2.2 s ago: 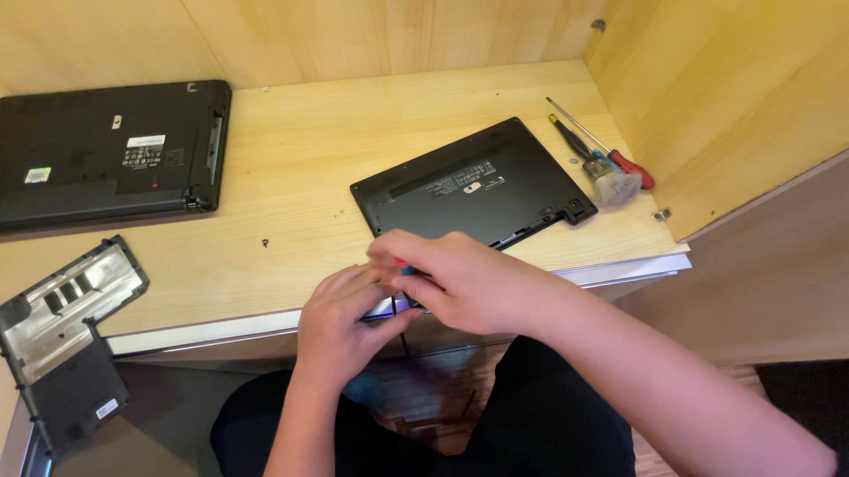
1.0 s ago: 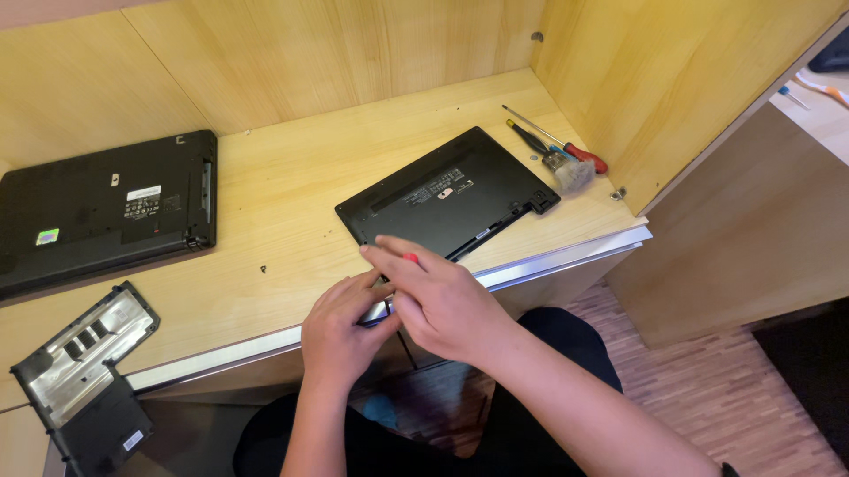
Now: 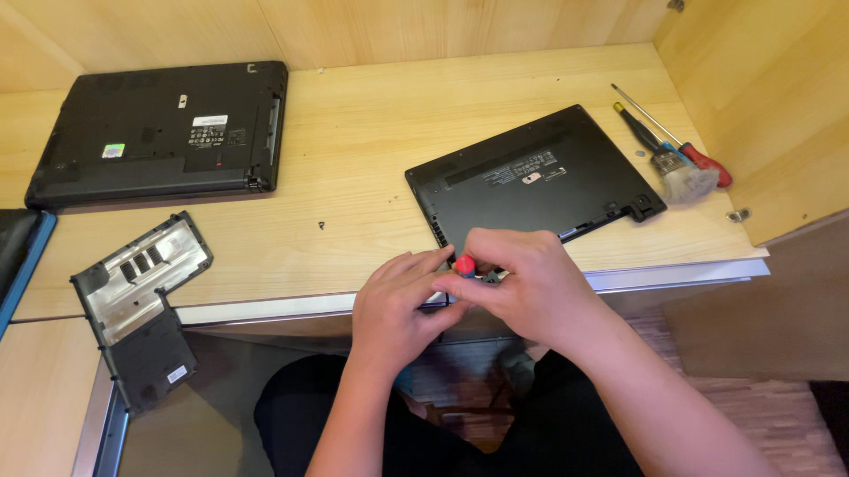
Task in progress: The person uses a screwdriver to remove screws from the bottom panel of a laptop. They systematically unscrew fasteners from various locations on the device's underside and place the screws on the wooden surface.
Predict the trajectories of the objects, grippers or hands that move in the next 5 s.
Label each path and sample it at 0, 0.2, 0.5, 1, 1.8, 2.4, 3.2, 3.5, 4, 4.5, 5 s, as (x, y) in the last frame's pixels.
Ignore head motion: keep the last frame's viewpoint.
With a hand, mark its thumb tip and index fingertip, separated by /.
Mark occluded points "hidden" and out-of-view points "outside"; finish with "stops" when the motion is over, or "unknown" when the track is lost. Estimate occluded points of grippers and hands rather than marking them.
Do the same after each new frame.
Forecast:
blue screwdriver with red cap: (464, 270) (486, 268) (507, 260) hidden hidden hidden (540, 238) (560, 276) (563, 302) (515, 208) (474, 194)
left hand: (465, 300)/(460, 277) (471, 301)/(463, 274) (474, 301)/(460, 278) (466, 295)/(461, 274) (471, 299)/(456, 275) (475, 302)/(456, 279) (471, 296)/(457, 270) (486, 302)/(480, 284) (495, 321)/(488, 315) (452, 249)/(427, 204) (460, 254)/(433, 206)
right hand: (445, 278)/(473, 278) (474, 278)/(480, 278) (485, 268)/(528, 263) (461, 291)/(489, 284) (462, 283)/(512, 268) (474, 280)/(447, 281) (532, 219)/(533, 219) (560, 250)/(560, 250) (561, 279)/(561, 279) (507, 204)/(514, 206) (450, 199)/(462, 199)

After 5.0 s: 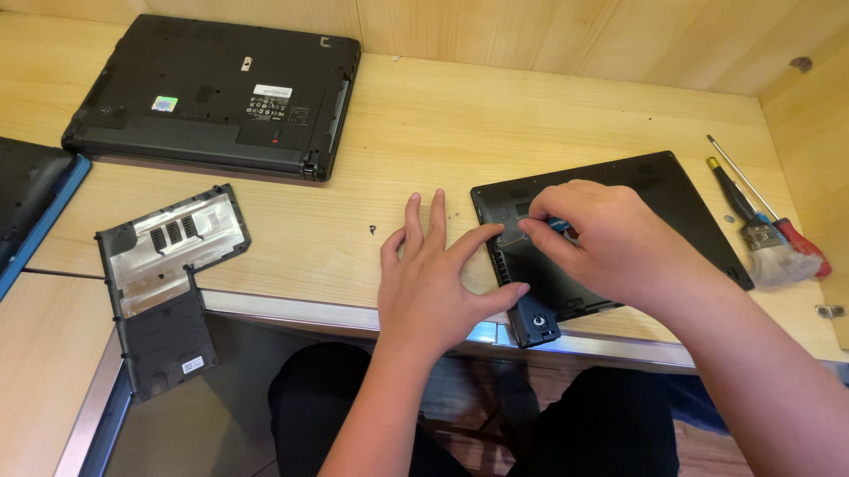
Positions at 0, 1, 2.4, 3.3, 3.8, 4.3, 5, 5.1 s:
slim black laptop: (604, 238) (610, 243) (624, 241) stops
blue screwdriver with red cap: (554, 228) hidden hidden hidden (570, 229) (683, 363) (627, 465) (635, 469)
left hand: (525, 290)/(501, 230) (521, 289)/(495, 235) (522, 286)/(505, 229) (511, 235)/(498, 224) (348, 223)/(358, 210) (363, 215)/(367, 221) (502, 385)/(497, 383) (515, 405)/(506, 401)
right hand: (527, 228)/(538, 230) (490, 223)/(519, 230) (504, 219)/(481, 220) (509, 222)/(496, 213) (590, 237)/(574, 214) (708, 367)/(705, 348) outside/(648, 460) outside/(654, 467)

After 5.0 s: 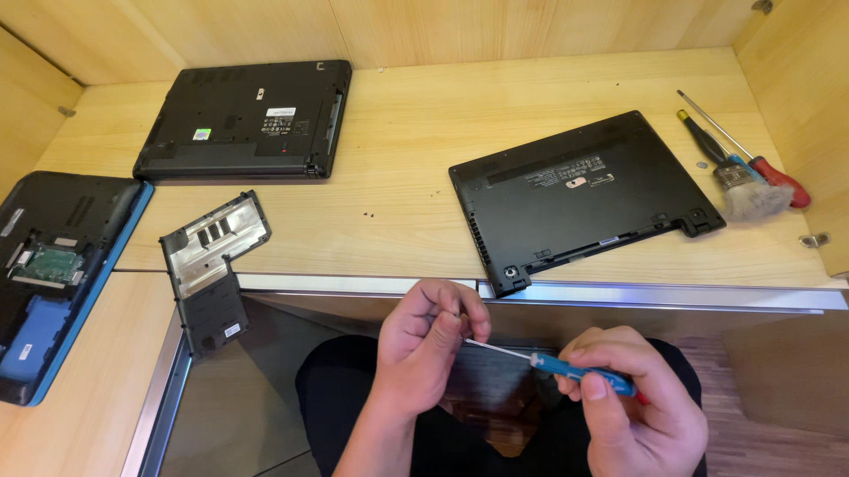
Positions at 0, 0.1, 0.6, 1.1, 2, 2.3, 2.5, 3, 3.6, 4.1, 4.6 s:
slim black laptop: (581, 196) (581, 196) (581, 196) (581, 196) (558, 199) (545, 202) (544, 206) (537, 204) stops
blue screwdriver with red cap: (554, 364) (558, 364) (565, 371) (606, 345) (721, 330) (689, 312) (650, 290) (522, 276) (506, 274) (491, 284) (506, 277)
tiny black screw: (462, 338) (469, 335) (477, 345) (522, 317) (638, 282) (608, 276) (567, 282) (479, 301) hidden hidden hidden
left hand: (455, 312)/(457, 315) (463, 325)/(463, 328) (473, 343)/(474, 345) (353, 211)/(357, 211) (537, 241)/(504, 191) (570, 308)/(509, 225) (520, 324)/(492, 234) (503, 319)/(491, 243) (506, 316)/(488, 241) (507, 315)/(488, 241) (506, 314)/(490, 253)
right hand: (592, 371)/(576, 361) (595, 374)/(578, 364) (605, 382)/(588, 368) (640, 358)/(632, 349) (756, 345)/(757, 340) (714, 316)/(737, 310) (675, 281)/(682, 283) (532, 265)/(523, 270) (486, 289)/(494, 275) (502, 272)/(490, 263) (497, 287)/(453, 247)

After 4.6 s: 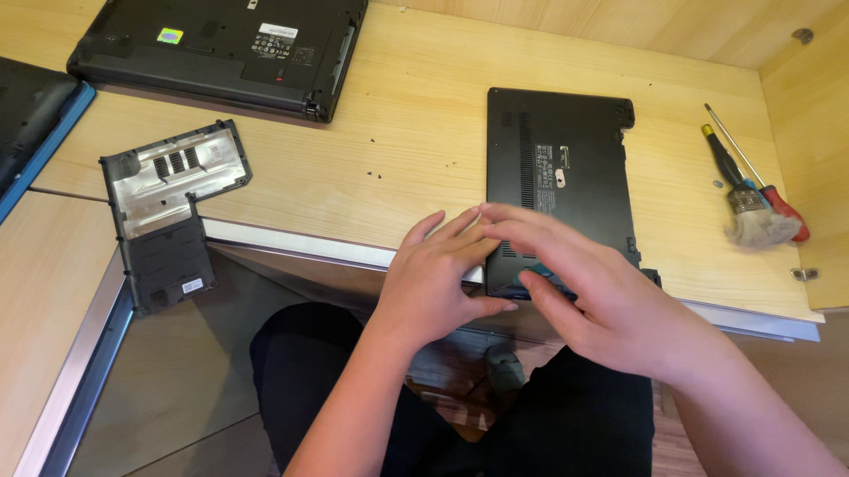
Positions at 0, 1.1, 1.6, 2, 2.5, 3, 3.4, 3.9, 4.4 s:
blue screwdriver with red cap: (541, 274) (537, 281) (525, 282) (516, 282) (519, 289) (607, 256) (599, 240) (682, 324) (694, 447)
tiny black screw: (371, 140) (371, 140) (371, 140) (371, 140) (371, 140) (371, 140) (406, 186) (472, 273) (591, 430)
left hand: (511, 309)/(505, 241) (510, 308)/(503, 229) (511, 302)/(504, 229) (509, 304)/(504, 229) (511, 306)/(503, 230) (433, 210)/(434, 173) (373, 141)/(366, 139) (501, 278)/(490, 273) (585, 442)/(547, 400)
right hand: (526, 283)/(485, 232) (511, 279)/(506, 256) (521, 291)/(506, 257) (528, 282)/(511, 263) (501, 292)/(511, 287) (634, 236)/(648, 239) (631, 225)/(645, 229) (753, 345)/(746, 333) outside/(783, 444)

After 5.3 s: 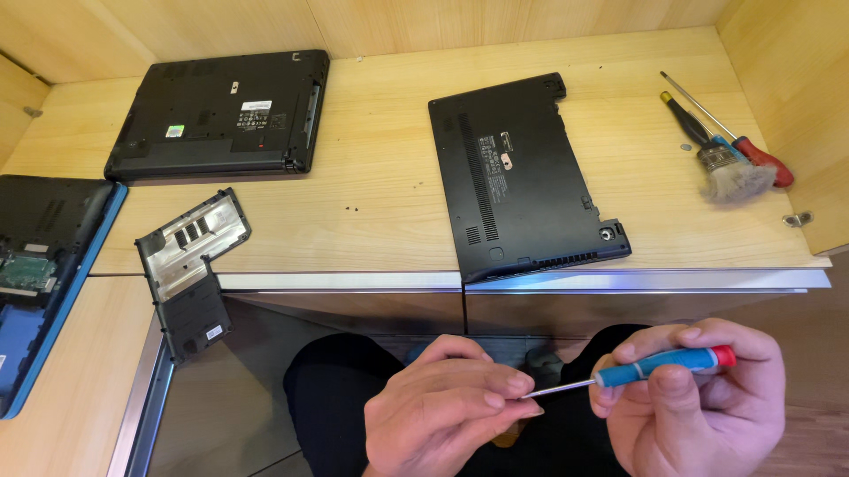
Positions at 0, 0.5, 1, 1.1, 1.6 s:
slim black laptop: (515, 183) (515, 183) (532, 185) stops
blue screwdriver with red cap: (630, 372) (607, 282) (531, 211) (537, 213) (537, 216)
tiny black screw: (523, 396) (520, 302) (487, 230) stops
left hand: (540, 411)/(502, 399) (470, 297)/(445, 270) (517, 318)/(505, 274) (512, 311)/(504, 272) (491, 295)/(507, 274)
right hand: (673, 375)/(693, 344) (629, 275)/(663, 238) (541, 207)/(558, 166) (546, 208)/(564, 166) (545, 216)/(554, 179)

